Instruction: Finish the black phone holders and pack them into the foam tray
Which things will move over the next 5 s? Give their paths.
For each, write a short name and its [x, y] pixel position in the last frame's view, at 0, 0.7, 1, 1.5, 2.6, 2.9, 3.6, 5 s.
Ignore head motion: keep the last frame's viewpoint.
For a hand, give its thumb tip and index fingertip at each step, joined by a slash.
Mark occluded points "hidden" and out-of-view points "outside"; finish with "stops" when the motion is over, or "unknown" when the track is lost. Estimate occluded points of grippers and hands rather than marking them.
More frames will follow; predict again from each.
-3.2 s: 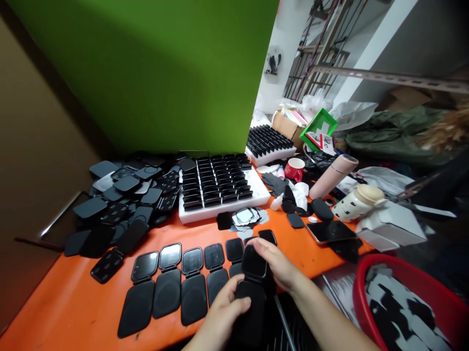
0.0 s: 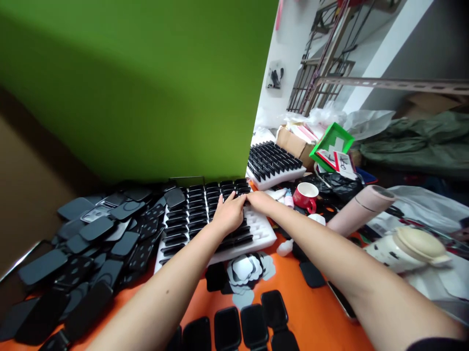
black folding phone holder: [278, 326] outside outside outside outside outside outside [252, 205]
left hand: [242, 206]/[249, 196] outside outside outside outside unknown
right hand: [246, 201]/[244, 200] [273, 314]/[280, 301] [278, 316]/[291, 326] [265, 332]/[275, 339] unknown

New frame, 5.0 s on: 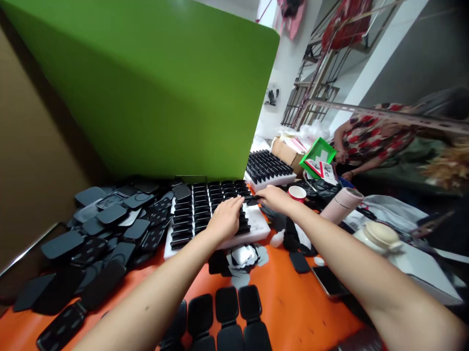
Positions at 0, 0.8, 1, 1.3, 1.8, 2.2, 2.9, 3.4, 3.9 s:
black folding phone holder: [253, 320] [253, 320] [253, 320] outside outside outside outside [238, 317] [256, 208]
small black square pad: hidden hidden hidden hidden [250, 305] [233, 277] hidden hidden hidden
left hand: [239, 215]/[247, 199] [250, 250]/[258, 237] outside outside [245, 329]/[249, 300] [237, 281]/[239, 277] [252, 327]/[256, 327] [233, 302]/[241, 290] [239, 266]/[245, 252]
right hand: [260, 200]/[256, 199] [257, 219]/[256, 218] [254, 289]/[252, 283] [253, 308]/[255, 290] [265, 315]/[261, 310] [280, 322]/[281, 320] [257, 300]/[253, 301] [245, 321]/[237, 307] [265, 208]/[262, 206]

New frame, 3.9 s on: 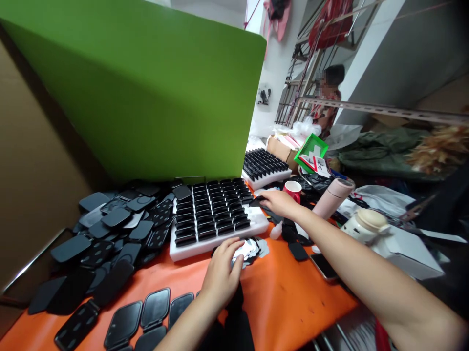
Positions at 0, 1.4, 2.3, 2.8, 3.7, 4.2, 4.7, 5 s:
black folding phone holder: [236, 318] [239, 339] [244, 349] [251, 255] [255, 201] hidden hidden hidden
black folding phone holder: [210, 329] [210, 329] [210, 329] [210, 329] [211, 339] [212, 345] [233, 347] outside
left hand: [241, 255]/[245, 243] outside/[222, 310] [232, 298]/[239, 298] [245, 281]/[242, 268] [249, 214]/[256, 207] outside/[194, 325] outside/[223, 334] [220, 330]/[226, 324]
right hand: [262, 202]/[259, 200] [230, 299]/[229, 283] [242, 324]/[234, 294] unknown

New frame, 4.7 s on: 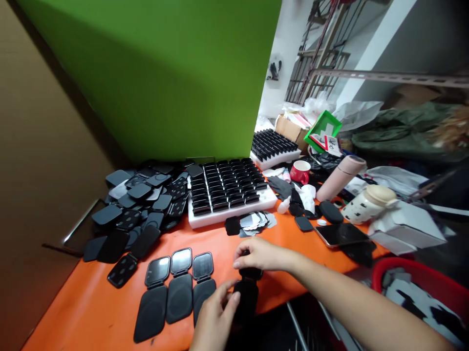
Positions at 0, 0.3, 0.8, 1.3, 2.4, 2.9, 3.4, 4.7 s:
black folding phone holder: [248, 288] [244, 291] [248, 254] [266, 182] hidden hidden hidden hidden
black folding phone holder: [204, 287] [204, 287] [204, 287] [204, 287] [204, 287] [207, 295] [227, 292] [283, 178]
left hand: [236, 297]/[238, 281] [236, 276]/[241, 274] [244, 258]/[237, 250] [258, 206]/[260, 194] [204, 257]/[208, 247] [209, 270]/[207, 259] [229, 284]/[236, 286] [257, 216]/[261, 204]
right hand: [239, 268]/[236, 264] [241, 267]/[240, 267] [252, 261]/[243, 253] [273, 185]/[269, 184] [245, 271]/[239, 265] [216, 349]/[200, 321] [234, 266]/[235, 264] [283, 192]/[278, 191]

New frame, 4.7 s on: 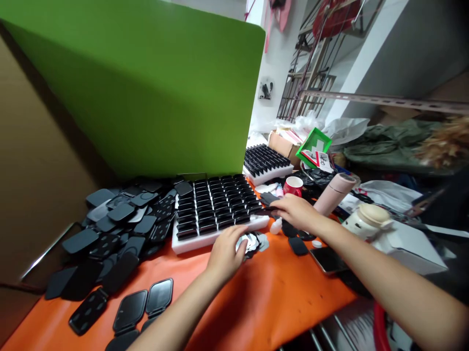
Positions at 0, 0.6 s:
black folding phone holder: [270, 202] [257, 209]
left hand: [245, 241]/[249, 228] [249, 227]/[260, 213]
right hand: [272, 214]/[268, 212] [262, 215]/[260, 217]

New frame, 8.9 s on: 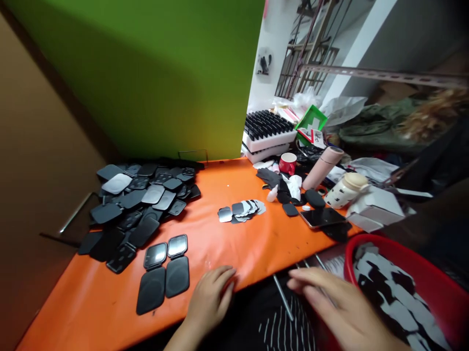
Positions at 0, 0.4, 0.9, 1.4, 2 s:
left hand: [233, 283]/[238, 271] [232, 280]/[237, 271] [227, 267]/[231, 259] [242, 213]/[237, 201] [240, 221]/[238, 207]

